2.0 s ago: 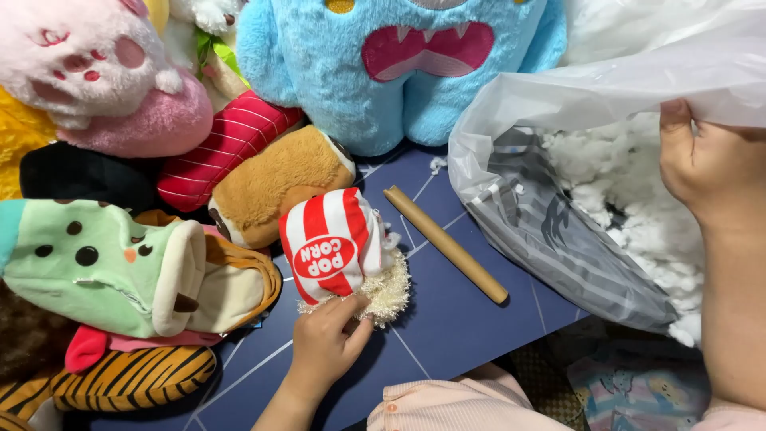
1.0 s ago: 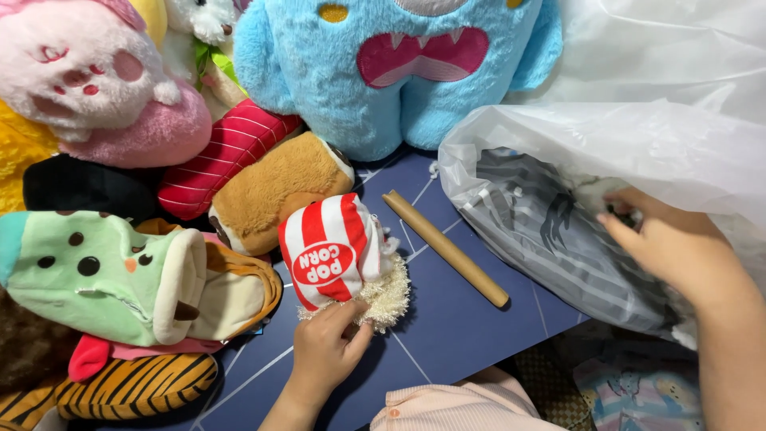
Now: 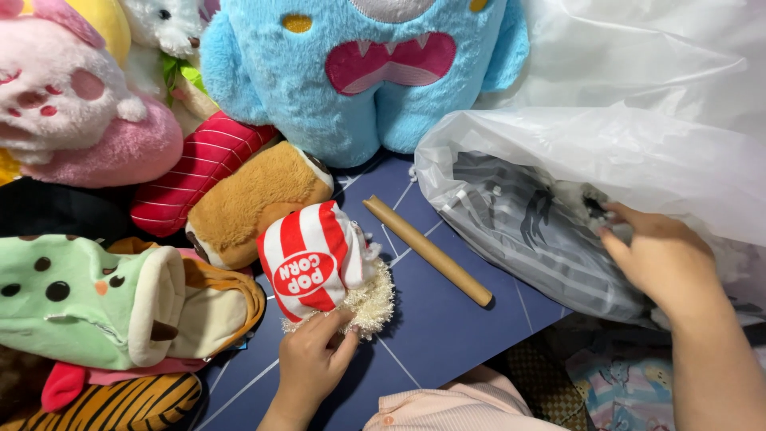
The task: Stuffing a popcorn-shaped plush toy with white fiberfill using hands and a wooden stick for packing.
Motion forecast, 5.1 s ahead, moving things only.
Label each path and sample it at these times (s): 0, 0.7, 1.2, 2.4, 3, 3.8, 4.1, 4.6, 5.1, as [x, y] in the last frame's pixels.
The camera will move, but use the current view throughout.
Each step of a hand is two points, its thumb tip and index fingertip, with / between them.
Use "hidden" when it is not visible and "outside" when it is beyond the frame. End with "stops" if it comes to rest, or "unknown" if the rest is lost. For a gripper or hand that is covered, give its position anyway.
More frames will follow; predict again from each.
red and white popcorn plush toy: [323, 271] [323, 274] [340, 284] [342, 285] [332, 286] [323, 272] [318, 273] [317, 274] [311, 277]
white fiberfill clump: hidden hidden [512, 187] hidden [516, 230] [367, 279] [347, 311] [348, 299] [347, 287]
left hand: [353, 331]/[348, 318] [343, 338]/[342, 328] [328, 344]/[329, 338] [329, 343]/[330, 339] [310, 327]/[309, 331] [364, 337]/[312, 308] [338, 330]/[312, 314] [327, 331]/[308, 326] [319, 346]/[307, 348]
right hand: [607, 235]/[617, 213] [554, 161]/[567, 144] [522, 191]/[524, 180] [490, 187]/[494, 174] [539, 242]/[522, 226] [365, 275]/[369, 236] [343, 304]/[345, 294] [360, 291]/[345, 275] [342, 229]/[315, 198]

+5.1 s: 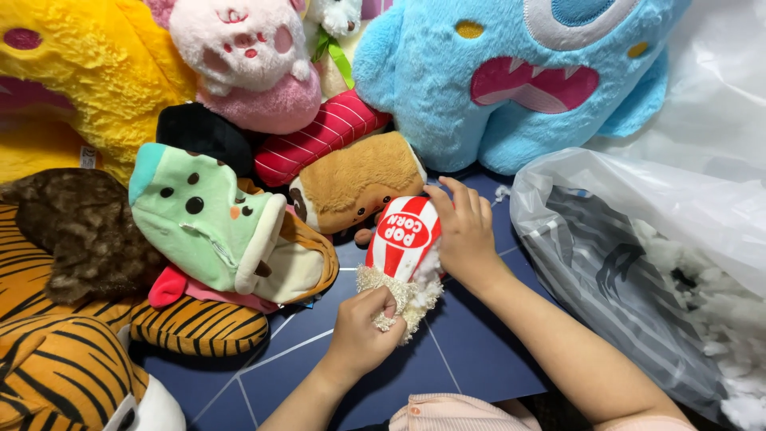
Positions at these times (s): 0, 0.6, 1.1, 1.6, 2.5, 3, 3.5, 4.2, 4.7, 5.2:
brown wooden stick: [508, 270] [508, 270] [508, 270] [508, 270] [526, 311] [526, 314] [495, 311] [532, 306] [507, 330] [505, 312]
white fiberfill clump: [431, 278] [450, 272] [447, 271] [450, 266] [437, 287] [432, 288] [431, 299] hidden hidden hidden
left hand: [395, 322]/[386, 320] [402, 306]/[386, 311] [402, 307]/[385, 314] [408, 307]/[392, 310] [424, 314]/[391, 276] [404, 299]/[392, 289] [410, 316]/[409, 295] [410, 310]/[407, 299] [401, 308]/[400, 293] [415, 322]/[415, 308]
right hand: [440, 224]/[429, 188] [461, 329]/[468, 311] [457, 282]/[461, 275] [497, 305]/[485, 286] [558, 355]/[545, 314] [561, 351]/[541, 313] [507, 335]/[492, 301] [555, 338]/[539, 298] [548, 362]/[525, 328] [517, 334]/[504, 302]

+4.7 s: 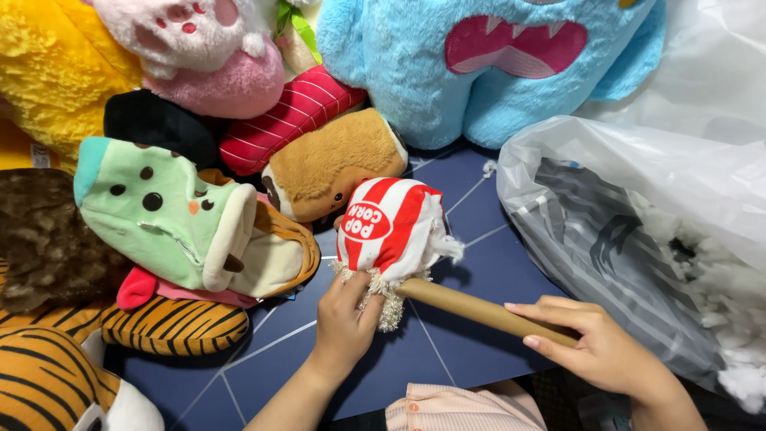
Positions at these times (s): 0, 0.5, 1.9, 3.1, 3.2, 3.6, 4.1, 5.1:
red and white popcorn plush toy: [388, 242] [389, 247] [379, 262] [376, 256] [376, 258] [376, 259] [367, 263] [392, 249]
brown wooden stick: [488, 312] [486, 295] [443, 286] [473, 291] [484, 290] [464, 297] [437, 287] [477, 248]
left hand: [376, 297]/[374, 282] [392, 311]/[391, 296] [414, 334]/[415, 328] [420, 317]/[414, 267] [405, 303]/[403, 262] [405, 310]/[414, 285] [419, 324]/[416, 319] [433, 306]/[435, 301]
right hand: [529, 343]/[506, 310] [497, 316]/[483, 285] [446, 303]/[438, 269] [493, 316]/[477, 288] [506, 313]/[490, 281] [484, 318]/[464, 287] [434, 304]/[420, 270] [504, 293]/[502, 266]

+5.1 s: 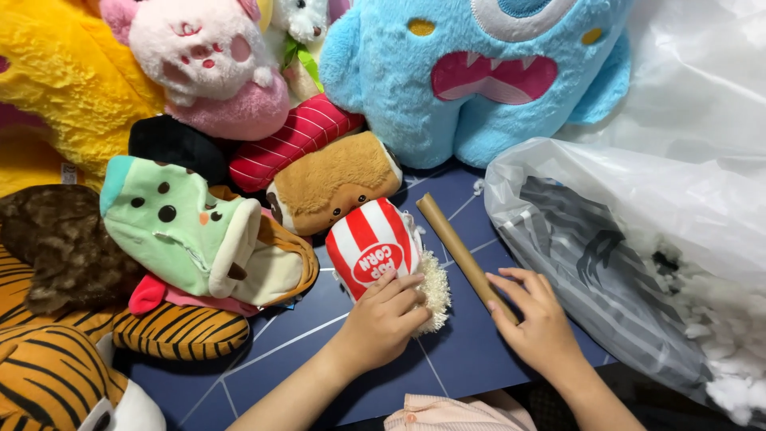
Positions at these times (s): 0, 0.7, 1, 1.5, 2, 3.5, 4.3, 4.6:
red and white popcorn plush toy: [383, 261] [389, 272] [381, 268] [373, 274] [362, 275] [366, 271] [379, 283] [378, 279]
small white fiberfill clump: hidden hidden hidden [532, 266] [396, 280] hidden hidden hidden
left hand: [422, 316]/[423, 310] [390, 342]/[386, 340] [400, 323]/[378, 324] [387, 311]/[367, 308] [380, 312]/[359, 303] [374, 312]/[363, 302] [341, 312]/[358, 276] [334, 299]/[346, 268]
right hand: [492, 305]/[489, 279] [619, 217]/[618, 204] [639, 227]/[645, 212] [535, 287]/[532, 251] [399, 306]/[393, 288] [388, 308]/[378, 305] [390, 354]/[372, 337] [390, 337]/[388, 316]

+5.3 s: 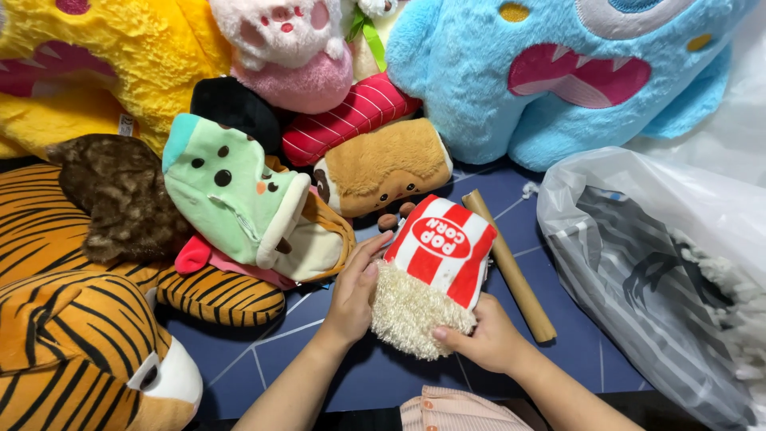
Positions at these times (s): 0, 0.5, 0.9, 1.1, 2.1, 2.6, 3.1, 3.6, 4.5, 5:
red and white popcorn plush toy: [433, 273] [438, 272] [424, 259] [435, 267] [438, 249] stops
large white fiberfill clump: hidden hidden hidden hidden hidden hidden hidden [727, 291] [578, 283] [529, 245]
left hand: [374, 268]/[392, 237] [413, 312]/[414, 244] [384, 270]/[372, 237] [371, 252]/[381, 240] [395, 280]/[389, 238] [395, 280]/[390, 236] [403, 276]/[394, 233] [398, 284]/[391, 238] [396, 285]/[388, 238] [399, 283]/[385, 246]
right hand: [440, 333]/[436, 314] [423, 333]/[408, 297] [509, 341]/[474, 298] [591, 323]/[589, 306] outside outside outside [742, 275]/outside [574, 282]/[550, 235] [511, 254]/[535, 219]

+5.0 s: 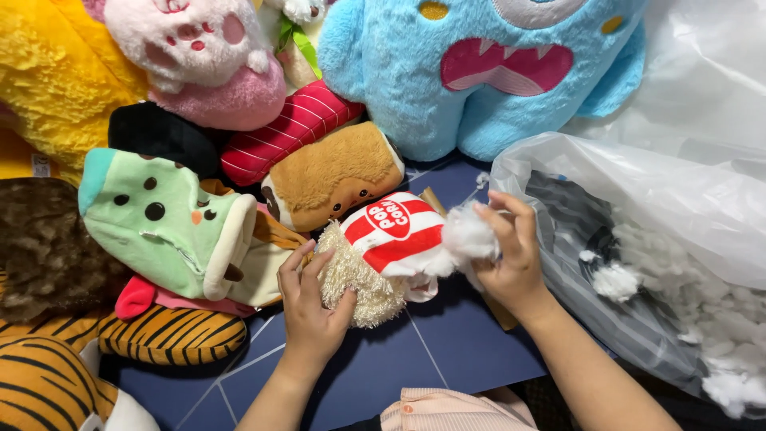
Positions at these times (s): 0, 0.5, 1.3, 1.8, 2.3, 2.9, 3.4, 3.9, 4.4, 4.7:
red and white popcorn plush toy: [382, 253] [380, 251] [362, 250] [366, 249] [367, 251] [365, 260] [378, 265] [376, 266] [368, 267] [367, 267]
large white fiberfill clump: [469, 237] [457, 243] [450, 218] [476, 212] [446, 233] [446, 233] [446, 233] [453, 237] [440, 245] [469, 231]
left hand: [351, 291]/[332, 257] [385, 309]/[358, 283] [354, 305]/[346, 295] [364, 308]/[346, 294] [371, 320]/[353, 310] [325, 291]/[315, 255] [342, 302]/[344, 249] [336, 279]/[329, 248] [309, 271]/[310, 268] [311, 270]/[312, 267]
right hand: [454, 248]/[470, 211] [449, 267]/[448, 254] [474, 211]/[471, 175] [498, 207]/[510, 179] [386, 311]/[373, 277] [374, 311]/[382, 287] [360, 344]/[355, 330] [453, 273]/[453, 227] [441, 261]/[433, 247] [475, 250]/[487, 222]

